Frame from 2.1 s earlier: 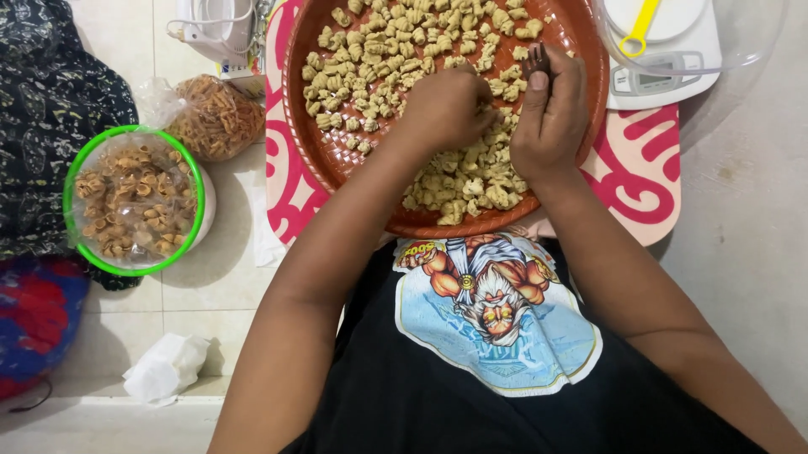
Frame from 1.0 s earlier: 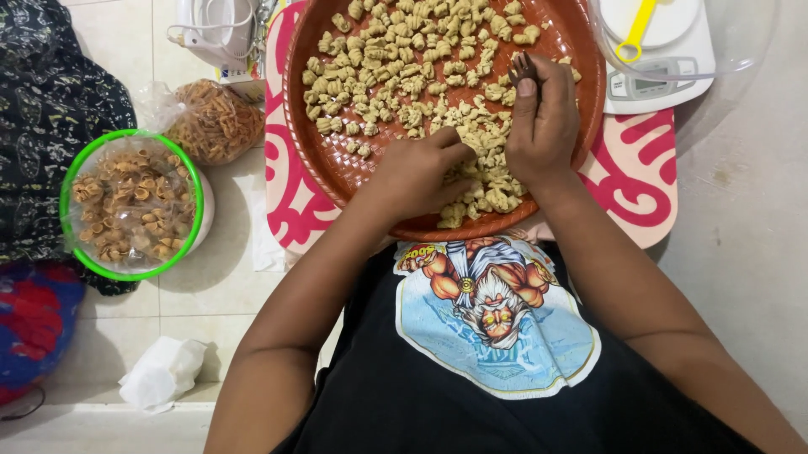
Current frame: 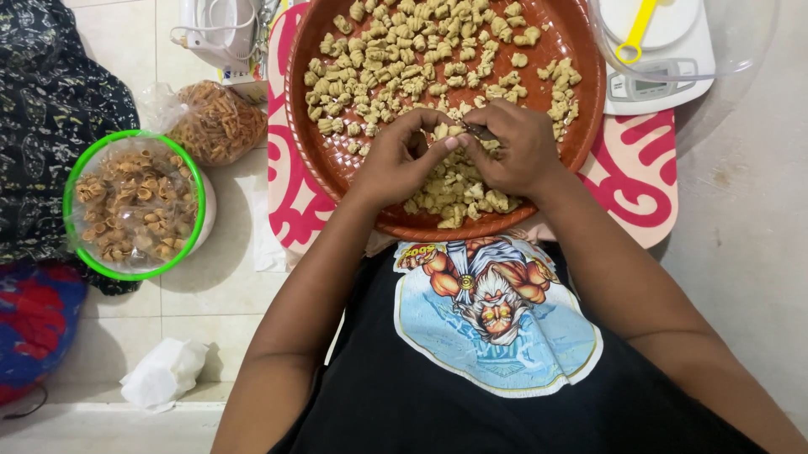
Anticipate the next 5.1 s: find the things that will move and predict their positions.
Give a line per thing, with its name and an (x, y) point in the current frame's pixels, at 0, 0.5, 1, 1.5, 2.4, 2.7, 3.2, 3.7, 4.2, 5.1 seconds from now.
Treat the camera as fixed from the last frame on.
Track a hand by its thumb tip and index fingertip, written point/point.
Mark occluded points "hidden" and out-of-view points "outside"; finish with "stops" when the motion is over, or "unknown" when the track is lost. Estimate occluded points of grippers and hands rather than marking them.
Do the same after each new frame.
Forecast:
metal fork: (480, 131) (486, 138) (476, 141) (496, 129) (516, 127) (500, 135) (509, 137) stops
small beige dough piece: (452, 131) (463, 138) (451, 127) (467, 119) (477, 101) (474, 104) (477, 103) (472, 99) (468, 105) (474, 109)
left hand: (446, 144)/(448, 127) (462, 151)/(464, 120) (449, 132)/(445, 122) (456, 115)/(462, 113) (472, 114)/(465, 111) (466, 113)/(466, 108) (467, 111)/(469, 110) (468, 117)/(466, 100) (459, 113)/(462, 113) (466, 122)/(473, 103)
right hand: (462, 132)/(462, 124) (469, 138)/(469, 133) (456, 147)/(460, 127) (475, 125)/(477, 117) (491, 102)/(489, 89) (466, 120)/(479, 89) (489, 108)/(482, 95) (484, 105)/(487, 99) (475, 112)/(477, 101) (486, 107)/(485, 103)

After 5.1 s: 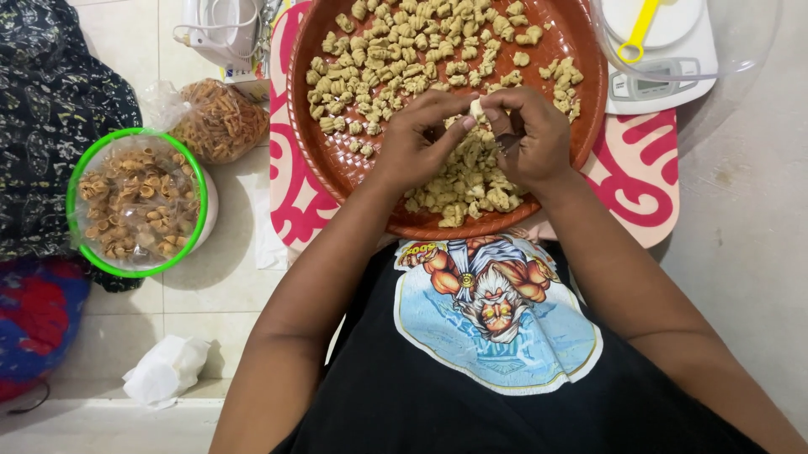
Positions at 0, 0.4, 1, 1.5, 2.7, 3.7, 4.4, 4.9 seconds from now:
left hand: (468, 123)/(475, 104) (463, 118)/(466, 107) (460, 115)/(469, 106) (461, 125)/(463, 122) (466, 126)/(468, 121) (464, 126)/(473, 109) (465, 119)/(469, 106) (472, 122)/(470, 114)
right hand: (488, 107)/(487, 104) (476, 113)/(478, 99) (484, 113)/(488, 106) (488, 115)/(472, 117) (478, 120)/(475, 115) (480, 114)/(483, 109) (486, 106)/(481, 99) (485, 119)/(475, 102)

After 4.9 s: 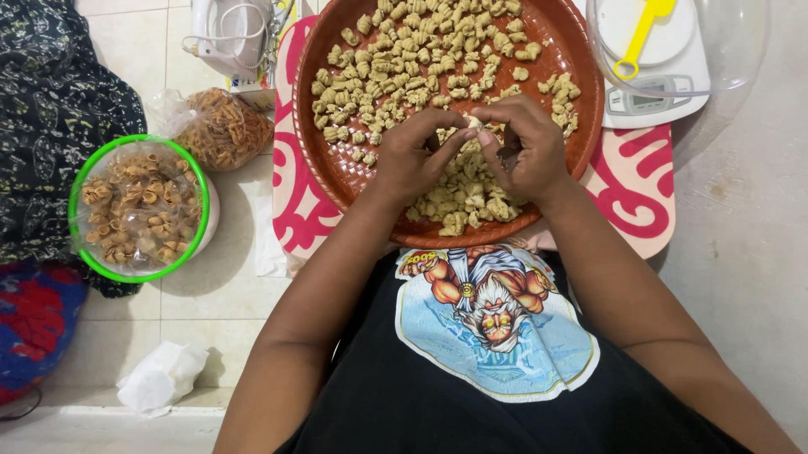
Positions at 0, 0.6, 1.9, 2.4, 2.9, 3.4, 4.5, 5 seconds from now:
left hand: (473, 128)/(470, 120) (460, 125)/(467, 118) (455, 135)/(460, 125) (453, 120)/(457, 113) (457, 122)/(466, 114) (468, 124)/(465, 115) stops
right hand: (485, 125)/(476, 109) (486, 120)/(475, 111) (479, 127)/(463, 124) (474, 123)/(466, 112) (491, 109)/(480, 107) (478, 115)/(473, 108) (480, 116)/(479, 113) (484, 116)/(481, 108)

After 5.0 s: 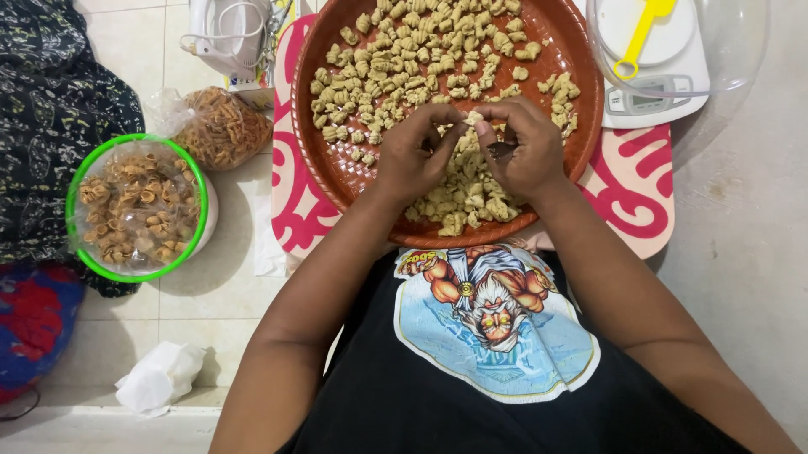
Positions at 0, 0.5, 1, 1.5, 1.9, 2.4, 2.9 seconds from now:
metal fork: (502, 149) (513, 150) (498, 159) (499, 146) (493, 122) (483, 105) (453, 112)
small beige dough piece: (473, 119) (494, 127) (461, 118) hidden hidden hidden hidden
left hand: (462, 125)/(462, 116) (459, 130)/(464, 124) (460, 127)/(466, 123) (440, 109)/(444, 136) (453, 115)/(454, 104) (457, 121)/(447, 120) (443, 117)/(443, 71)
right hand: (482, 116)/(479, 108) (500, 122)/(494, 117) (477, 122)/(484, 107) (472, 124)/(475, 125) (471, 133)/(475, 100) (487, 117)/(483, 80) (466, 126)/(459, 105)

